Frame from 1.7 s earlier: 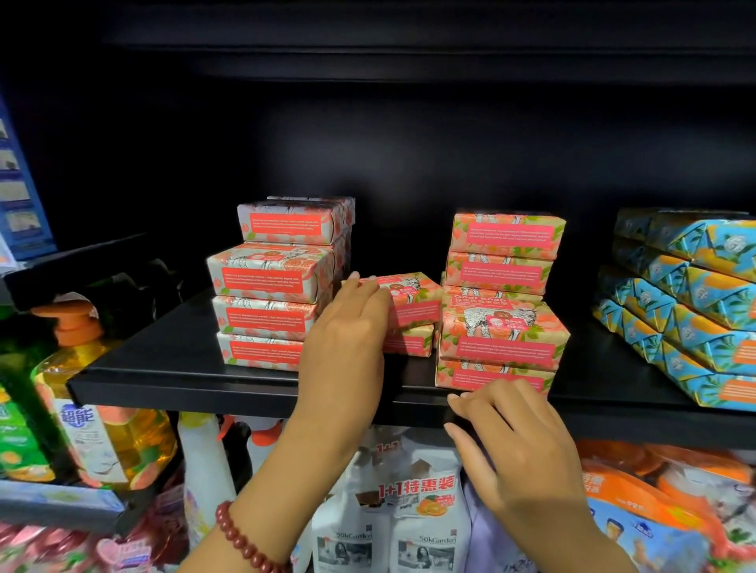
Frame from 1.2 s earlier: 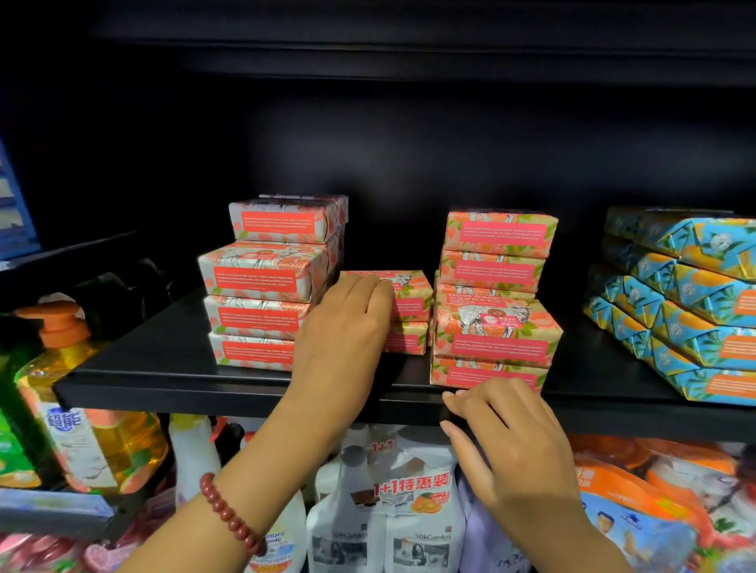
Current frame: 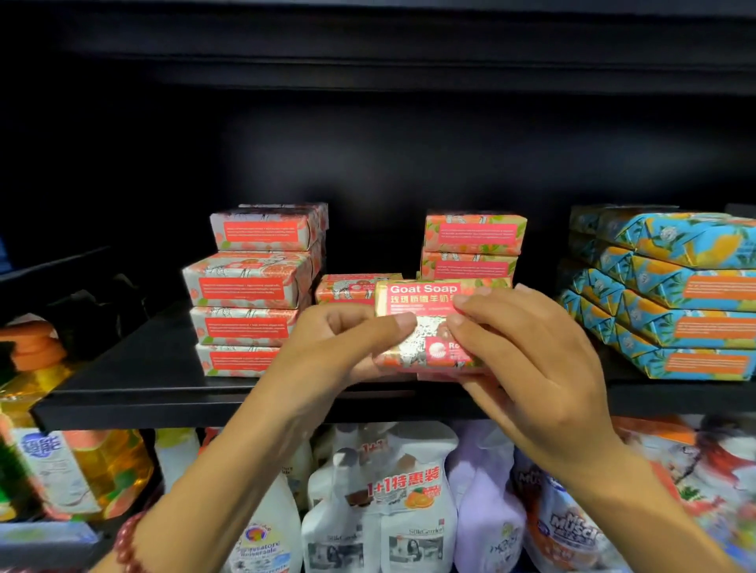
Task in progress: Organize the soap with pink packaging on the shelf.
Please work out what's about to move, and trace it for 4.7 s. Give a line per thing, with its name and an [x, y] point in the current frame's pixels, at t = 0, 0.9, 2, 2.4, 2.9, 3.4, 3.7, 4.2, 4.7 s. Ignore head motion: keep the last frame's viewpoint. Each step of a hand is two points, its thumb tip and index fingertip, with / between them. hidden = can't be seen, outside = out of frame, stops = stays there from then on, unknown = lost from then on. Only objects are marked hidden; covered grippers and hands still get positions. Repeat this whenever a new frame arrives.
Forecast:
pink floral goat soap bar: [439, 326] [429, 326] [395, 295] [386, 267] [370, 258] [365, 268] stops
pink floral goat soap bar: [443, 377] [443, 377] [443, 377] [443, 377] [443, 377] [443, 377] [443, 377] [468, 351] [467, 356]
left hand: [430, 327]/[414, 355] [417, 369]/[396, 285] [406, 341]/[373, 258] [392, 300]/[345, 239] [379, 280]/[344, 222] [358, 274]/[337, 259] [362, 266]/[352, 256] [397, 387]/[389, 383] [405, 375]/[394, 359]
right hand: [453, 345]/[455, 307] [457, 346]/[460, 291] [456, 343]/[457, 289] [426, 413]/[422, 382] [424, 420]/[418, 392] [424, 421]/[418, 395] [425, 422]/[419, 396] [466, 375]/[466, 330] [451, 390]/[462, 319]

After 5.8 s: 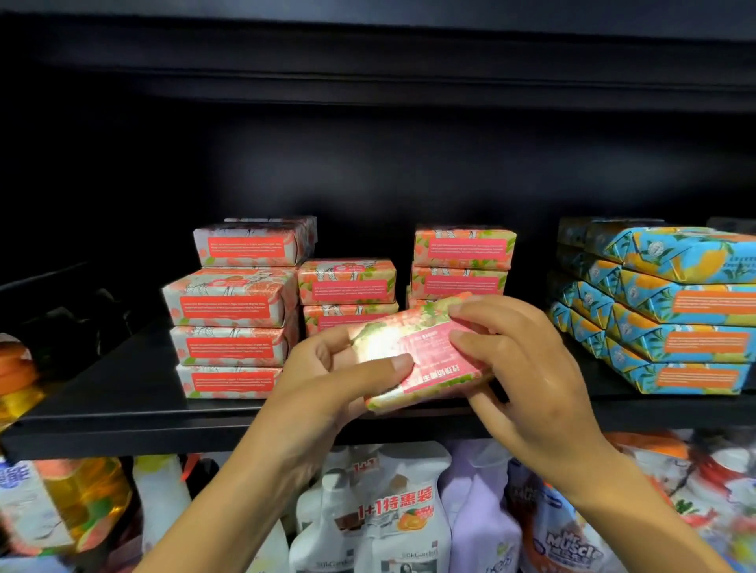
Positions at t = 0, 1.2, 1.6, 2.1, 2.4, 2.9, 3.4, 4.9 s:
pink floral goat soap bar: [423, 353] [384, 285] [354, 251] [351, 251] stops
pink floral goat soap bar: [464, 248] [464, 248] [464, 248] [464, 248] [464, 248] [461, 249] [451, 315] [426, 364]
left hand: [408, 376]/[407, 333] [382, 317]/[361, 247] [366, 256]/[335, 204] [335, 248]/[333, 228] [334, 252]/[333, 234] [396, 388]/[384, 407] [386, 309]/[412, 334] [424, 410]/[396, 307]
right hand: [457, 361]/[454, 325] [417, 357]/[452, 261] [400, 429]/[390, 388] [404, 426]/[392, 392] [404, 424]/[390, 389] [456, 283]/[474, 228] [480, 333]/[487, 308] [429, 398]/[446, 321]

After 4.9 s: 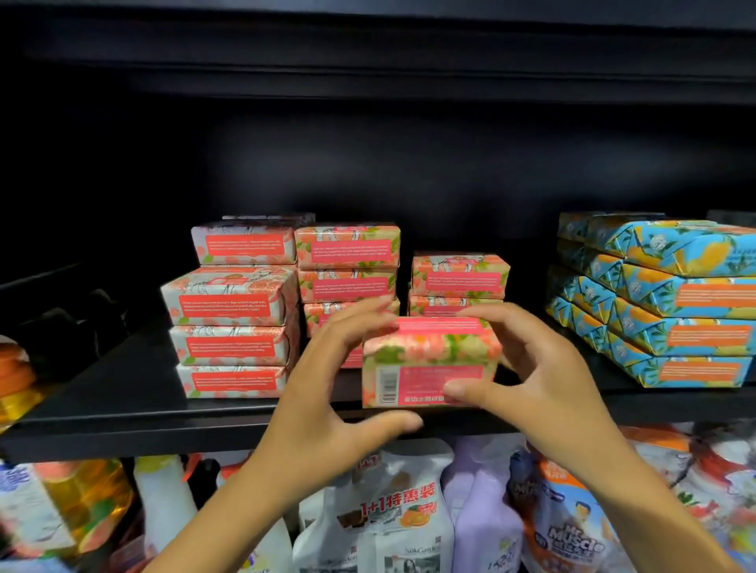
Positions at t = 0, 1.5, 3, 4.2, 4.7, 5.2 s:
pink floral goat soap bar: [430, 362] [358, 373] [364, 397] stops
pink floral goat soap bar: [459, 275] [459, 275] [475, 325] [437, 351] [393, 354] [353, 358]
left hand: [428, 407]/[399, 304] [352, 400]/[352, 369] [454, 319]/[457, 327] [433, 415]/[394, 287] [385, 405]/[373, 307] [359, 394]/[329, 330]
right hand: [433, 395]/[449, 318] [451, 416]/[450, 391] [499, 346]/[503, 313] [448, 357]/[450, 297] [421, 368]/[431, 313] [427, 401]/[428, 377]

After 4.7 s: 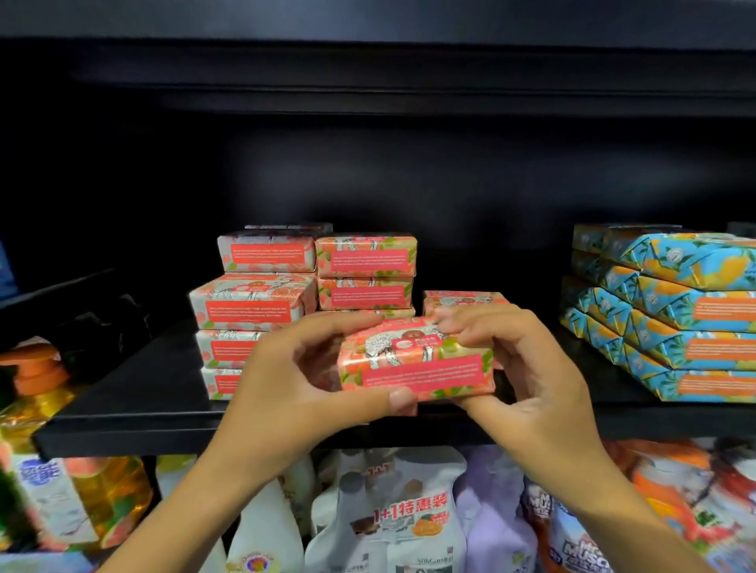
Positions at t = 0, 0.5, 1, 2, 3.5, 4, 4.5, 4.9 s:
pink floral goat soap bar: [416, 360] [373, 364] [372, 346] [381, 361] stops
pink floral goat soap bar: [463, 302] [463, 302] [463, 302] [478, 320] [592, 385] [599, 387] [544, 355] [396, 317]
left hand: [404, 410]/[392, 316] [377, 399]/[348, 336] [348, 374]/[352, 340] [506, 424]/[488, 406] [577, 409]/[529, 339] [578, 426]/[517, 301] [547, 405]/[472, 315] [410, 330]/[360, 280]
right hand: [438, 375]/[449, 322] [442, 408]/[443, 385] [450, 432]/[446, 401] [470, 329]/[496, 274] [570, 393]/[577, 340] [566, 392]/[598, 353] [568, 388]/[586, 329] [505, 427]/[503, 402]

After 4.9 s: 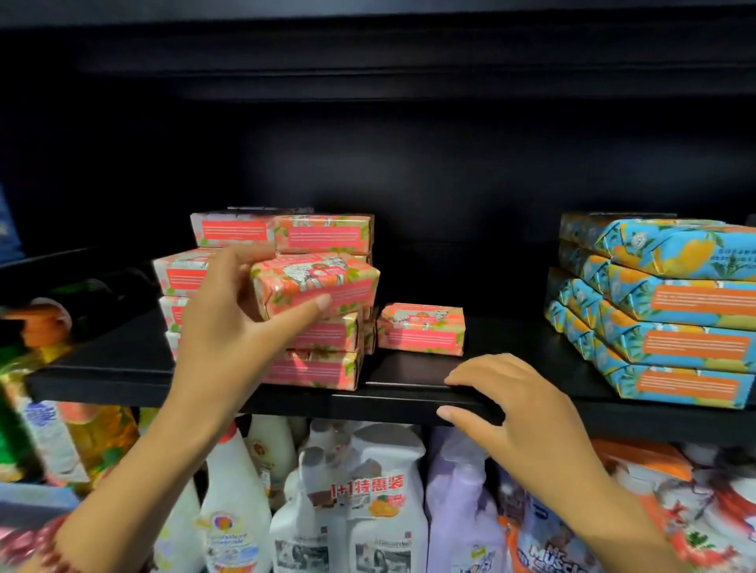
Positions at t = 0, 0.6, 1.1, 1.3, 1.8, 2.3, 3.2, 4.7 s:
pink floral goat soap bar: [422, 328] [422, 328] [419, 328] [448, 345] [491, 339] [484, 341] [480, 335] [423, 331]
left hand: [331, 300]/[290, 250] [293, 299]/[281, 266] [447, 402]/[437, 388] [445, 405]/[436, 389] [440, 351]/[405, 303] [472, 370]/[447, 315] [473, 337]/[437, 284] [430, 421]/[420, 401]
right hand: [441, 408]/[446, 385] [443, 407]/[445, 391] [432, 341]/[429, 306] [444, 352]/[460, 324] [477, 374]/[493, 304] [487, 372]/[496, 324] [482, 368]/[508, 315] [434, 338]/[436, 311]

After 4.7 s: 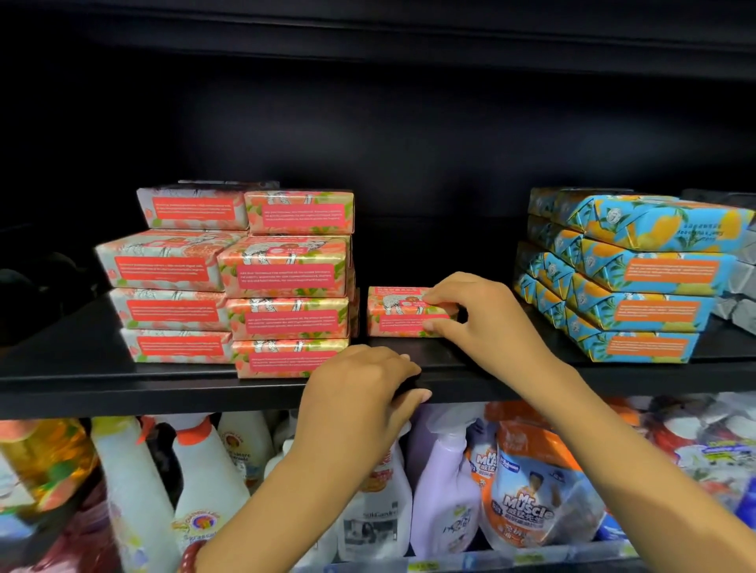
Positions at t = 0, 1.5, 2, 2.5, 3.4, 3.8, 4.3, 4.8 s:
pink floral goat soap bar: [288, 319] [288, 319] [303, 310] [306, 314] [322, 309] [411, 275] [451, 253] [422, 247]
pink floral goat soap bar: [285, 266] [318, 268] [434, 290] [444, 282] [408, 273] [424, 276] [454, 282] [454, 282]
left hand: [425, 400]/[412, 381] [320, 389]/[311, 386] [327, 301]/[287, 294] [348, 327]/[302, 298] [369, 331]/[330, 280] [461, 288]/[416, 249] [489, 262]/[444, 248] [428, 249]/[426, 234]
right hand: [420, 318]/[420, 290] [304, 283]/[332, 230] [436, 308]/[448, 269] [438, 299]/[458, 260] [403, 282]/[409, 244] [440, 330]/[445, 310] [461, 389]/[451, 338] [463, 391]/[452, 334]

